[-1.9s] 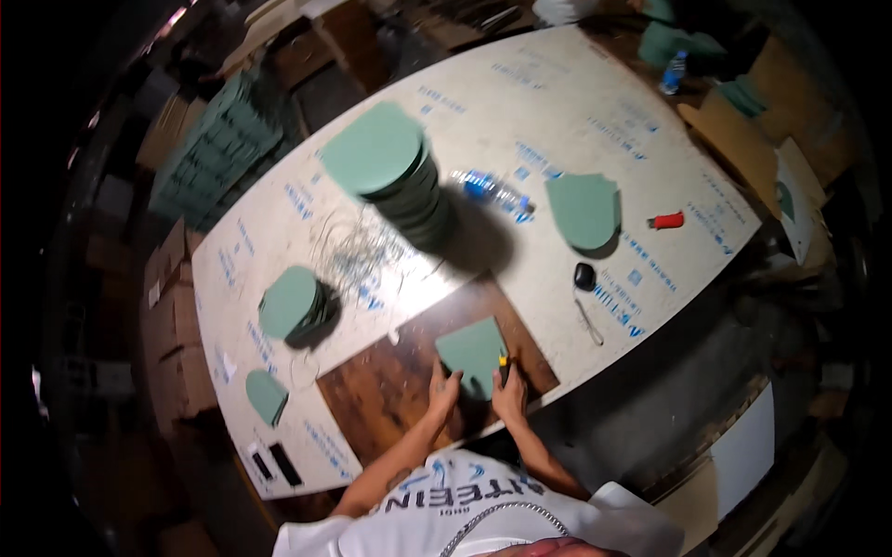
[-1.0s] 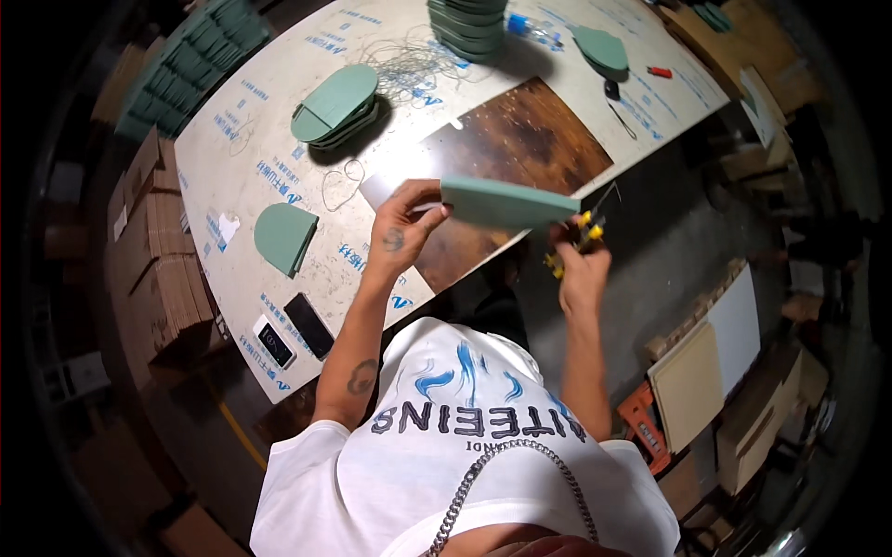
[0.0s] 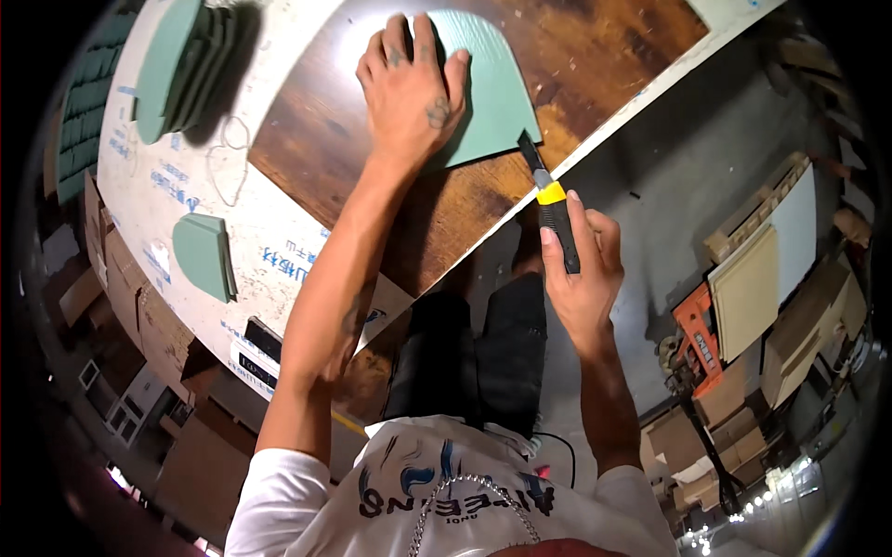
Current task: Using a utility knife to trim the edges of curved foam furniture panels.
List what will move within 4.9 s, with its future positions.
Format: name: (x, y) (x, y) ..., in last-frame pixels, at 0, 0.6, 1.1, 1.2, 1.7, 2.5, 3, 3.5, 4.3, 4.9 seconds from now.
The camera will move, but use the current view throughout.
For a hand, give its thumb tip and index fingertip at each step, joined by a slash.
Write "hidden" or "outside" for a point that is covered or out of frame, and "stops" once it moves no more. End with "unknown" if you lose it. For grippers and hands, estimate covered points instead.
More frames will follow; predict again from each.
green arched foam panel: (467, 91) (479, 105) (479, 110) (477, 110) (476, 113) (468, 102) (466, 98) (458, 96) (454, 80) (454, 76)
yellow and black utility knife: (551, 198) (570, 196) (571, 185) (565, 171) (549, 124) (558, 128) (561, 85) (558, 135) (567, 136) (543, 58)
left hand: (460, 57)/(426, 18) (448, 59)/(421, 20) (438, 62)/(424, 26) (440, 63)/(424, 27) (438, 60)/(412, 20) (437, 55)/(414, 30) (455, 43)/(442, 11) (431, 52)/(405, 32) (423, 24)/(404, 1) (429, 29)/(419, 7)
right hand: (545, 236)/(571, 199) (569, 231)/(587, 193) (572, 220)/(586, 177) (569, 209)/(581, 167) (564, 165)/(566, 121) (569, 166)/(574, 119) (571, 119)/(570, 81) (560, 171)/(575, 127) (577, 169)/(583, 127) (563, 94)/(559, 52)

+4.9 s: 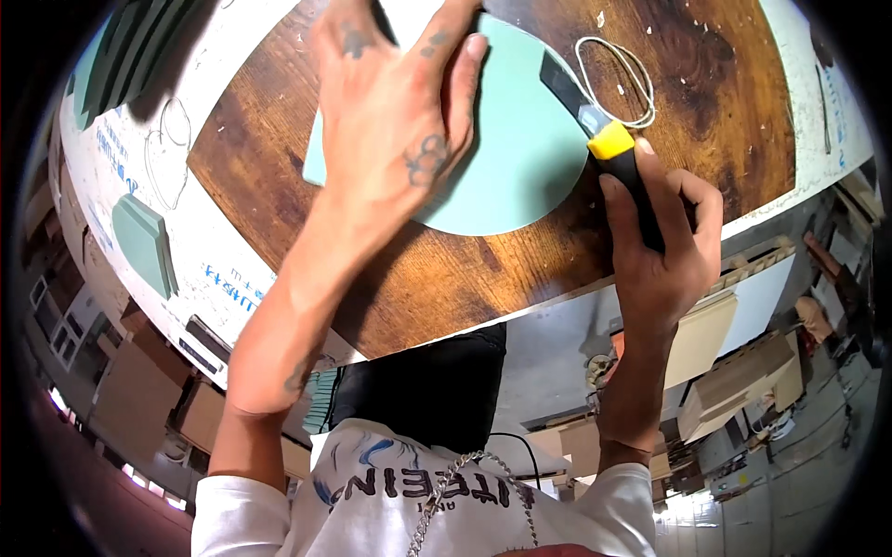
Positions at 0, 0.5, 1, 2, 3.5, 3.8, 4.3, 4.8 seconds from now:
green arched foam panel: (485, 132) (486, 100) (498, 95) (552, 318) (469, 106) (432, 154) (453, 139) (452, 137)
yellow and black utility knife: (610, 142) (603, 218) outside (646, 403) (586, 65) (552, 214) (560, 191) (538, 231)
left hand: (475, 43)/outside (458, 3)/outside (464, 11)/outside (412, 342)/(431, 302) outside (478, 41)/outside (441, 49)/(440, 3) (430, 49)/outside
right hand: (609, 195)/(638, 154) (593, 251)/(629, 214) (601, 19)/outside (634, 423)/(594, 376) (583, 123)/(621, 83) (548, 249)/(582, 211) (556, 235)/(590, 198) (530, 265)/(571, 227)

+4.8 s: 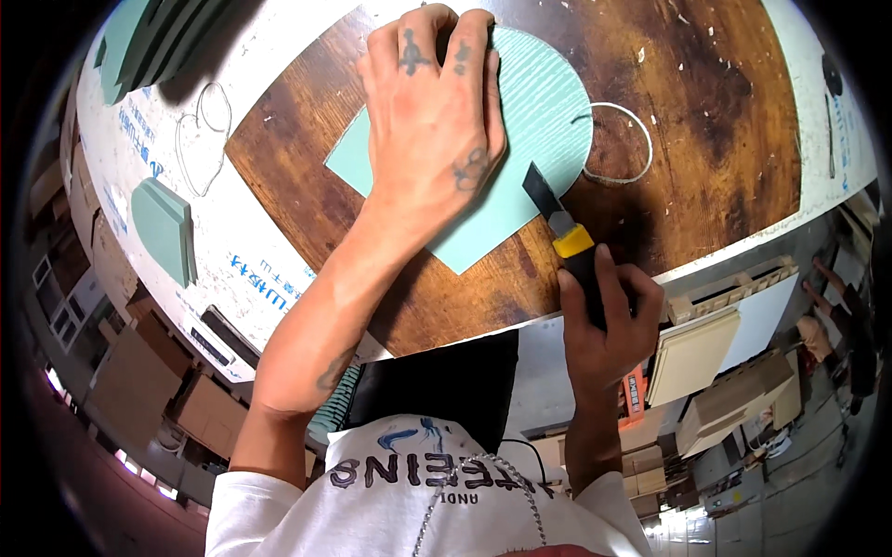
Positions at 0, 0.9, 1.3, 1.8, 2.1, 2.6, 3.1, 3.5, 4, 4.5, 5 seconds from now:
green arched foam panel: (505, 150) (501, 156) (503, 146) (499, 142) (514, 182) (498, 143) (501, 131) (535, 142) (535, 138) (559, 159) (505, 224)
yellow and black utility knife: (571, 242) (625, 148) (614, 213) (608, 116) (625, 234) (628, 210) (619, 146) (630, 224) (625, 150) (670, 119) (672, 147)
left hand: (490, 65)/(492, 17) (516, 68)/(524, 26) (490, 91)/(454, 45) (486, 86)/(464, 41) (562, 100)/(552, 56) (459, 78)/(412, 41) (478, 63)/(449, 27) (513, 61)/(487, 31) (501, 70)/(489, 37) (522, 91)/(525, 47) (468, 215)/(430, 159)
right hand: (561, 274)/(603, 241) (621, 197)/(653, 161) (604, 252)/(638, 218) (620, 162)/(644, 115) (621, 268)/(649, 232) (624, 243)/(657, 206) (629, 188)/(653, 147) (619, 261)/(656, 226) (622, 188)/(652, 146) (678, 151)/(705, 133) (508, 272)/(566, 254)

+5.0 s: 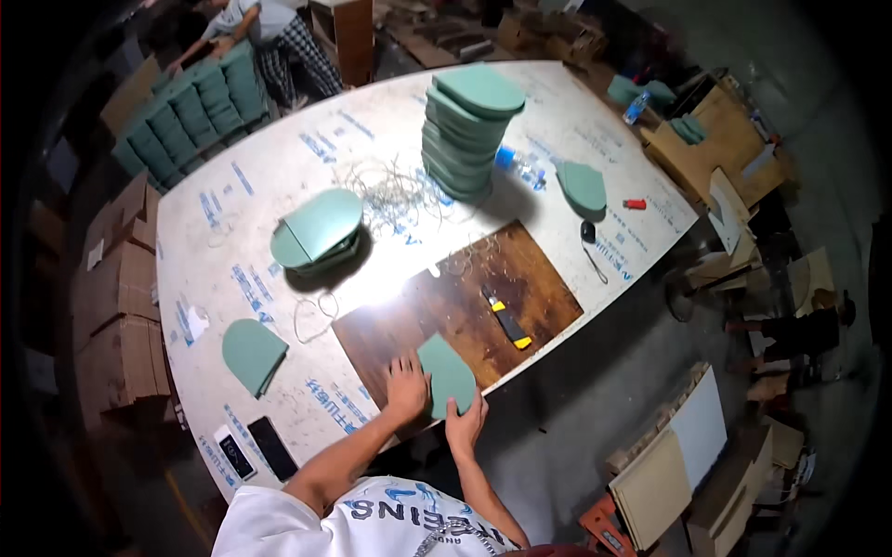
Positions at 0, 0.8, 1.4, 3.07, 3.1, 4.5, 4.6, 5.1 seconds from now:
green arched foam panel: (446, 376) (472, 372) (435, 379) (458, 403) (460, 404) (487, 417) (491, 417) (515, 396)
left hand: (429, 375)/(411, 348) (374, 399)/(400, 399) (332, 480)/(362, 461) (347, 437)/(376, 420) (351, 435)/(378, 419) (364, 445)/(395, 433) (373, 447)/(402, 435) (455, 482)/(476, 467)
right hand: (452, 400)/(479, 388) (533, 395)/(508, 364) (553, 481)/(518, 432) (529, 464)/(507, 435) (529, 465)/(509, 438) (546, 483)/(523, 453) (549, 481)/(534, 448) (515, 462)/(521, 433)

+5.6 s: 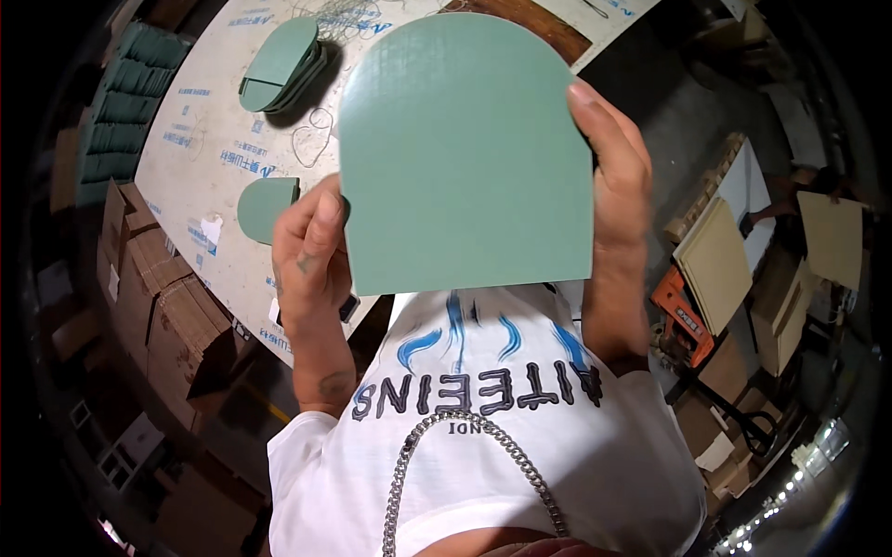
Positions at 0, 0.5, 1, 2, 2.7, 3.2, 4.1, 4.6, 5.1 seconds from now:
green arched foam panel: (467, 160) (456, 167) (469, 144) outside outside outside hidden hidden hidden
yellow and black utility knife: (509, 55) (509, 55) (509, 55) (509, 55) (509, 59) (548, 183) (547, 204) (509, 209) (500, 215)
green arched foam panel: (283, 52) (283, 52) (283, 52) (283, 52) (283, 48) (279, 61) (448, 154) (460, 162) (462, 163)
left hand: (313, 198)/(364, 161) (323, 215)/(373, 190) (411, 145)/(423, 131) (456, 174)/(463, 172) (313, 59)/(285, 66) (318, 34)/(304, 23) (428, 162)/(404, 160) (471, 158)/(462, 130) (473, 159)/(460, 134)
right hand: (583, 87)/(533, 83) (587, 85)/(524, 64) (553, 135)/(525, 127) outside (516, 89)/(517, 69) (546, 178)/(549, 184) (544, 201)/(533, 201) (502, 221)/(508, 215) (495, 235)/(504, 238)

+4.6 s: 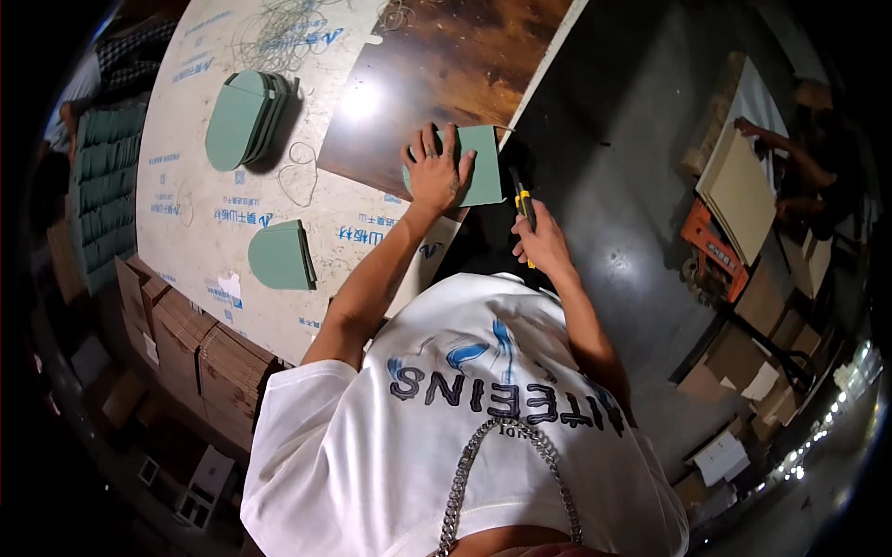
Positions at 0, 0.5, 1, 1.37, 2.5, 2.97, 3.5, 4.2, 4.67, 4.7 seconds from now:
yellow and black utility knife: (524, 212) (516, 218) (515, 224) (512, 233) (552, 153) (528, 198) (511, 221) (517, 190) (491, 143) (492, 141)
green arched foam panel: (460, 166) (462, 166) (463, 165) (465, 168) (442, 132) (458, 158) (459, 158) (456, 155) (437, 116) (442, 106)
left hand: (471, 154)/(453, 127) (473, 156)/(452, 131) (472, 159)/(452, 134) (469, 158)/(448, 133) (429, 156)/(435, 135) (460, 149)/(435, 120) (460, 147)/(437, 123) (458, 142)/(434, 120) (350, 119)/(392, 106) (356, 118)/(395, 107)
right hand: (519, 217)/(523, 206) (514, 233)/(523, 231) (510, 251)/(524, 241) (509, 261)/(522, 251) (520, 155)/(519, 160) (520, 216)/(528, 202) (506, 246)/(521, 242) (499, 195)/(500, 190) (481, 151)/(481, 133) (484, 147)/(484, 129)

